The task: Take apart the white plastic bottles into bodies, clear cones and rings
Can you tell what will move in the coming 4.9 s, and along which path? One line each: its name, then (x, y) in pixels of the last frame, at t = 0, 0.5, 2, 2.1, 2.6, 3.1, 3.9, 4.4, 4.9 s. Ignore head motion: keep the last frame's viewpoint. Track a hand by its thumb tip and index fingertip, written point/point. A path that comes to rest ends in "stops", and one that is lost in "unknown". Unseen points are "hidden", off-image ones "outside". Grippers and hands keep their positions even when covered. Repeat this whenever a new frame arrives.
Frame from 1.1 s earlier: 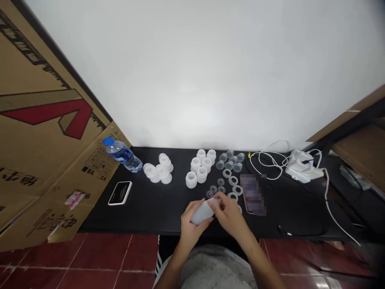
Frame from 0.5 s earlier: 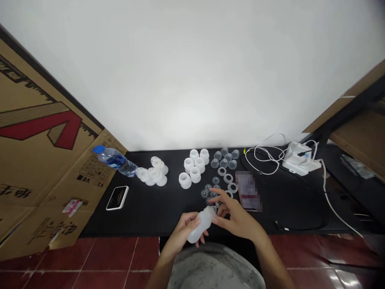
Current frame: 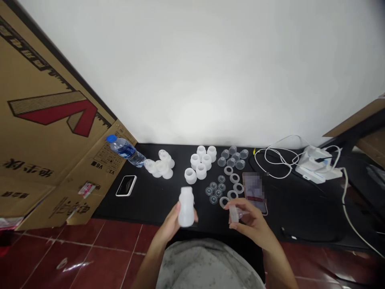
white bottle body: (186, 207) (189, 186) (189, 181) stops
translucent screw ring: (233, 214) (213, 216) (202, 202) (203, 203) (200, 201) (204, 205) (215, 201) (217, 203) (237, 184)
clear cone nipple: (242, 214) (221, 214) (197, 205) (197, 206) (194, 203) (197, 205) (201, 195) stops
left hand: (179, 204)/(194, 209) (193, 190)/(188, 184) (201, 207)/(201, 207) (201, 206)/(200, 206) (201, 207)/(195, 202) (205, 210)/(199, 204) (198, 196)/(200, 198) (199, 197)/(201, 192) (226, 189)/(224, 187)
right hand: (230, 224)/(228, 208) (212, 225)/(212, 209) (205, 204)/(201, 207) (205, 203)/(204, 205) (206, 207)/(200, 206) (206, 210)/(205, 207) (218, 209)/(217, 206) (220, 209)/(219, 206) (237, 189)/(234, 185)

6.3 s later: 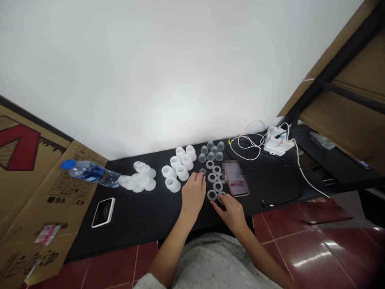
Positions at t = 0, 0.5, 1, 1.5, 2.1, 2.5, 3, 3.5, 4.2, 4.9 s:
white bottle body: (148, 184) (148, 184) (148, 184) (146, 185) (193, 211) (193, 217) (188, 217) (189, 223) (180, 209) (177, 211)
translucent screw ring: hidden hidden hidden hidden (205, 208) (205, 212) (202, 212) (202, 217) (184, 198) (180, 199)
clear dome cap: hidden hidden hidden hidden (212, 207) (213, 209) (208, 209) (208, 215) (223, 172) (197, 162)
left hand: (203, 178)/(205, 175) (201, 194)/(201, 190) (158, 193)/(156, 192) (152, 184)/(146, 192) (190, 214)/(190, 207) (193, 213)/(194, 211) (188, 205)/(189, 218) (187, 209)/(190, 226) (185, 215)/(183, 207) (182, 215)/(179, 208)
right hand: (214, 201)/(215, 197) (217, 199)/(215, 196) (217, 199)/(215, 197) (217, 200)/(215, 198) (209, 216)/(204, 203) (206, 211)/(206, 211) (204, 221)/(199, 205) (201, 224)/(199, 213) (219, 174)/(219, 165) (197, 163)/(196, 159)

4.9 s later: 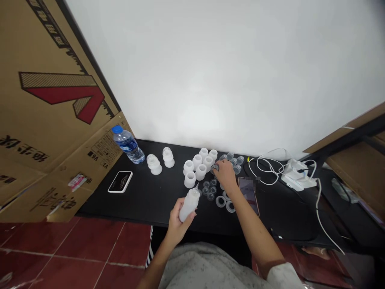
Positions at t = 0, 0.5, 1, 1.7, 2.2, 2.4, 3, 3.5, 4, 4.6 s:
white bottle body: (189, 206) (194, 206) (205, 227) (208, 231) (188, 201) (184, 196) (184, 190) stops
translucent screw ring: (194, 195) (205, 197) (215, 217) (225, 218) (220, 216) (216, 215) (212, 211) (210, 206) stops
clear cone nipple: (197, 189) (207, 200) (221, 213) (232, 215) (221, 215) (217, 216) (212, 212) (209, 207) (205, 207) (206, 208)
left hand: (194, 211)/(190, 204) (197, 211)/(196, 199) (204, 215)/(210, 229) (205, 217)/(208, 236) (193, 206)/(188, 198) (188, 198)/(182, 192) (192, 206)/(188, 205) (206, 211)/(207, 204) (205, 211)/(205, 208) (206, 214)/(209, 209)
right hand: (215, 168)/(215, 164) (206, 186)/(207, 191) (213, 214)/(215, 211) (233, 220)/(226, 207) (212, 219)/(218, 213) (210, 219)/(212, 211) (210, 217)/(210, 205) (214, 212)/(213, 208) (212, 212)/(209, 213) (214, 211)/(211, 214)

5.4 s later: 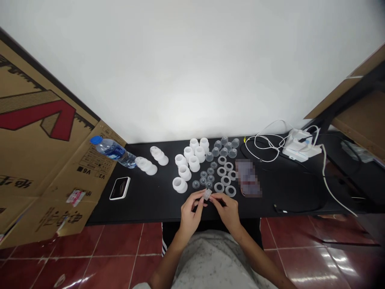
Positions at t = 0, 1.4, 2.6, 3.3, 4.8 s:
white bottle body: (162, 158) (162, 158) (162, 158) (163, 158) (207, 224)
translucent screw ring: (208, 194) (218, 193) (212, 202) (216, 195) (216, 195)
left hand: (203, 201)/(205, 195) (205, 201)/(207, 196) (179, 192)/(182, 191) (163, 154)/(154, 144) (207, 211)/(219, 226)
right hand: (212, 198)/(210, 198) (217, 198)/(218, 187) (211, 205)/(211, 198) (216, 200)/(214, 199) (218, 200)/(220, 202)

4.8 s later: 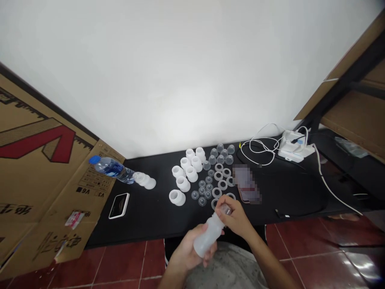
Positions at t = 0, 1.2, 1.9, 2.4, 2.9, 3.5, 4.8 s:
white bottle body: (177, 197) (177, 197) (177, 197) (172, 194) (174, 184) (171, 183) (167, 180)
white bottle body: (207, 237) (194, 219) (193, 211) stops
white bottle body: (185, 164) (185, 164) (185, 164) (185, 164) (184, 163) (177, 162) (174, 160)
white bottle body: (197, 164) (197, 164) (197, 164) (196, 163) (194, 162) (188, 163) (185, 161)
white bottle body: (190, 155) (190, 155) (190, 155) (190, 155) (187, 154) (181, 152) (178, 151)
white bottle body: (200, 154) (200, 154) (200, 154) (199, 155) (195, 154) (189, 154) (187, 152)
clear dome cap: (225, 211) (210, 146) (210, 148) hidden hidden (205, 152) (205, 152)
ring with clear nipple: (218, 220) (194, 208) stops
left hand: (206, 222)/(220, 237) (199, 222)/(196, 207) (195, 218)/(186, 205) (175, 195)/(171, 188) (186, 189)/(166, 175) (186, 186)/(164, 174) (185, 186)/(162, 172)
right hand: (215, 209)/(218, 211) (210, 148)/(209, 141) (212, 153)/(203, 141) (201, 168)/(192, 150) (199, 170)/(189, 152) (194, 170)/(183, 149) (182, 159)/(191, 148)

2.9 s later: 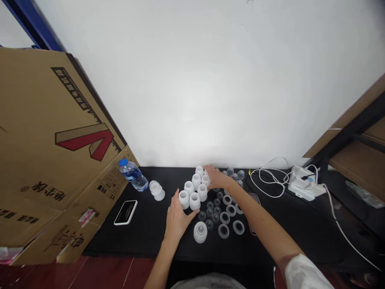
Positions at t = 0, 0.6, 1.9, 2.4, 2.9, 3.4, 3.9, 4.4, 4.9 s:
white bottle body: (195, 201) (192, 201) (189, 198) (185, 198) stops
white bottle body: (184, 199) (182, 197) (179, 194) (174, 194) stops
white bottle body: (200, 234) (200, 234) (200, 234) (200, 234) (200, 234) (205, 240) (210, 250) (205, 268) (172, 215)
white bottle body: (189, 188) (189, 188) (187, 185) (182, 184) stops
white bottle body: (203, 192) (202, 193) (196, 192) (190, 190) stops
white bottle body: (196, 181) (190, 178) (188, 176) (184, 174) stops
white bottle body: (206, 181) (200, 181) (197, 179) (193, 178) stops
white bottle body: (200, 172) (194, 169) (192, 167) (188, 166) stops
white bottle body: (207, 173) (201, 173) (200, 170) (195, 170) stops
ring with clear nipple: (200, 230) (200, 230) (200, 230) (200, 230) (200, 230) (218, 228) (224, 239) (223, 252) (231, 240)
left hand: (195, 208)/(179, 189) (195, 205)/(177, 187) (194, 204)/(175, 185) (191, 203)/(167, 185) (189, 237)/(184, 221) (210, 247)/(208, 225) (210, 238)/(217, 252) (204, 249)/(209, 284) (175, 220)/(169, 214)
right hand: (209, 190)/(202, 170) (204, 189)/(196, 166) (195, 175)/(204, 167) (191, 174)/(199, 167) (213, 213)/(211, 209) (218, 223)/(216, 229) (223, 241)/(220, 231) (224, 262)/(217, 246) (232, 241)/(228, 238)

